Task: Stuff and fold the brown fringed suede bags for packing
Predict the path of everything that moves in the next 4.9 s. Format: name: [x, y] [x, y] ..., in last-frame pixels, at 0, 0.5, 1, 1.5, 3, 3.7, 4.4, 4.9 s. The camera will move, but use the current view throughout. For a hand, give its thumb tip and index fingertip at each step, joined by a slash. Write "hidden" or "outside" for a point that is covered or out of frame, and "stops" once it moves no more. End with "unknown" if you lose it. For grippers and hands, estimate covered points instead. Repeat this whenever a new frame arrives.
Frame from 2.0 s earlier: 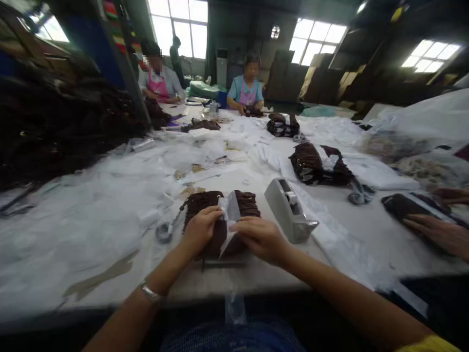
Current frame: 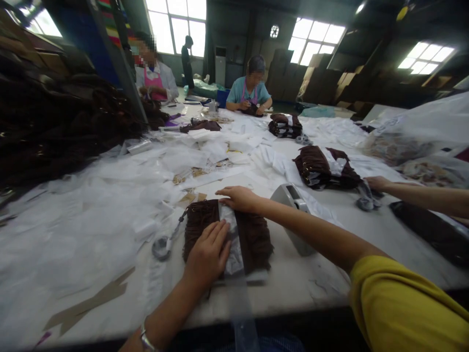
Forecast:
brown fringed suede bag: [229, 240] [230, 239] [235, 246] [235, 245] [235, 245] [231, 245] stops
white tissue paper strip: [232, 241] [236, 266] [240, 288] [242, 307] [251, 321] [239, 251] [238, 244] [236, 244]
left hand: [228, 243]/[233, 224] [234, 248]/[239, 236] [236, 280]/[241, 268] [233, 293]/[243, 265] [223, 292]/[242, 281] [234, 280]/[226, 253] [235, 269]/[228, 245] [233, 263]/[230, 251]
right hand: [220, 200]/[215, 194] [264, 340]/[254, 316] [259, 340]/[244, 333] outside outside [235, 228]/[231, 223] [238, 224]/[234, 209] [237, 221]/[233, 207]

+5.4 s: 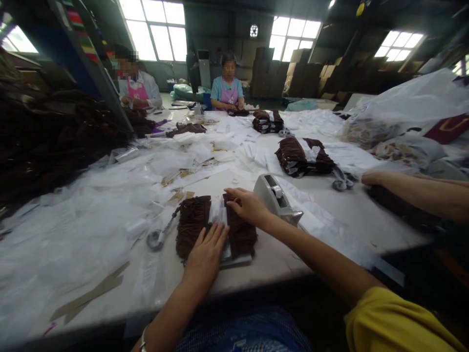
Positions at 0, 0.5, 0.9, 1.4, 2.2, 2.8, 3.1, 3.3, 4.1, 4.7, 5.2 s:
brown fringed suede bag: [216, 229] [215, 230] [215, 228] [215, 227] [215, 229] [215, 229] [216, 227] [218, 226] [220, 228] [219, 225] [215, 247]
white tissue paper strip: [219, 223] [220, 222] [219, 219] [219, 218] [219, 224] [217, 221] [219, 227] [221, 227] [223, 226] [223, 224] [217, 245]
piece of clear tape: hidden hidden [298, 212] [300, 227] [213, 207] [218, 201] hidden hidden hidden hidden hidden
left hand: [214, 245]/[229, 228] [215, 245]/[228, 227] [217, 245]/[227, 228] [217, 246]/[228, 228] [212, 249]/[228, 228] [217, 246]/[227, 229] [216, 268]/[223, 252] [209, 265]/[212, 247] [227, 266]/[228, 247] [227, 250]/[228, 239] [219, 281]/[224, 264]
right hand: [231, 202]/[225, 191] [290, 204]/[288, 208] [311, 214]/[305, 215] [306, 235]/[300, 233] [216, 212]/[219, 205] [221, 200]/[219, 197] [248, 259]/[241, 252] [262, 248]/[255, 248] [271, 246]/[255, 237] [256, 235]/[244, 228] [260, 261]/[257, 254]

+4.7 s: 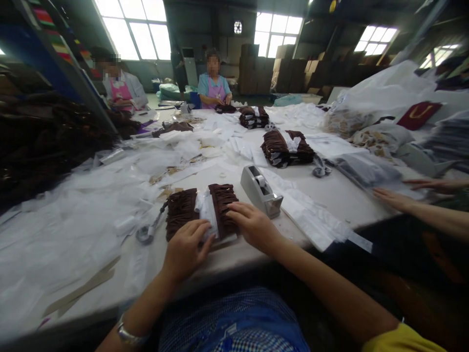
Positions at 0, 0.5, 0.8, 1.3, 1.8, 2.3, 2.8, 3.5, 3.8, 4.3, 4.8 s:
brown fringed suede bag: [203, 213] [202, 235] [200, 227] [201, 232] [203, 235] stops
white tissue paper strip: [207, 212] [204, 233] [203, 224] [203, 223] [204, 224] [203, 225] [204, 226] [203, 226] [203, 224] [204, 236] [204, 236]
left hand: [212, 236]/[213, 226] [205, 264]/[210, 248] [207, 249]/[214, 239] [213, 253]/[219, 241] [211, 253]/[219, 241] [212, 256]/[219, 242] [212, 257]/[218, 243] [211, 257]/[219, 243] [211, 257]/[219, 244] [135, 256]/[143, 255] [141, 241]/[141, 250]
right hand: [238, 219]/[227, 214] [243, 242]/[241, 237] [233, 229]/[227, 219] [224, 218]/[220, 214] [231, 213]/[222, 214] [248, 222]/[247, 227] [251, 231]/[250, 231] [241, 231]/[231, 228] [254, 222]/[248, 224] [216, 246]/[209, 242] [217, 246]/[209, 240]

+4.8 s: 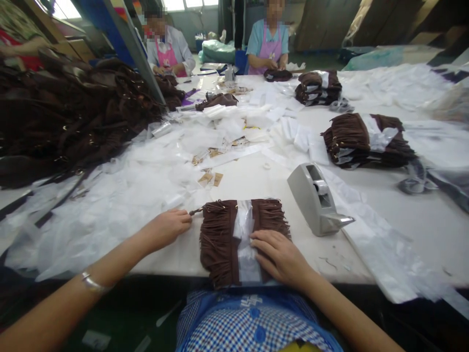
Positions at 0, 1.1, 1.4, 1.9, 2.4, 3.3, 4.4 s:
brown fringed suede bag: [243, 241] [244, 240] [245, 241] [244, 242] [243, 243] [242, 238] [240, 230]
left hand: [186, 225]/[186, 234] [196, 238]/[200, 243] [211, 259]/[226, 255] [202, 269]/[211, 262] [198, 271]/[205, 262] [207, 265]/[211, 258] [210, 258]/[213, 257]
right hand: [258, 256]/[251, 247] [259, 256]/[250, 246] [258, 256]/[249, 246] [258, 256]/[249, 246] [256, 248]/[249, 243] [239, 220]/[233, 208] [240, 218]/[233, 207]

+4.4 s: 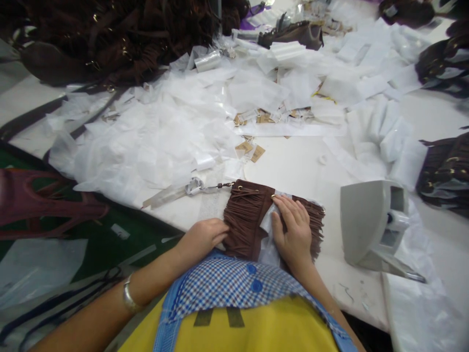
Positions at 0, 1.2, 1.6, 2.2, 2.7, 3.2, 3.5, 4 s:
brown fringed suede bag: [270, 225] [270, 226] [269, 226] [267, 232] [266, 235] [265, 233] [264, 228] [268, 238]
left hand: [227, 235]/[230, 235] [227, 244]/[233, 239] [228, 242]/[230, 244] [214, 252]/[221, 251] [234, 272]/[242, 273] [243, 266]/[254, 262] [205, 233]/[206, 240] [214, 251]/[226, 233]

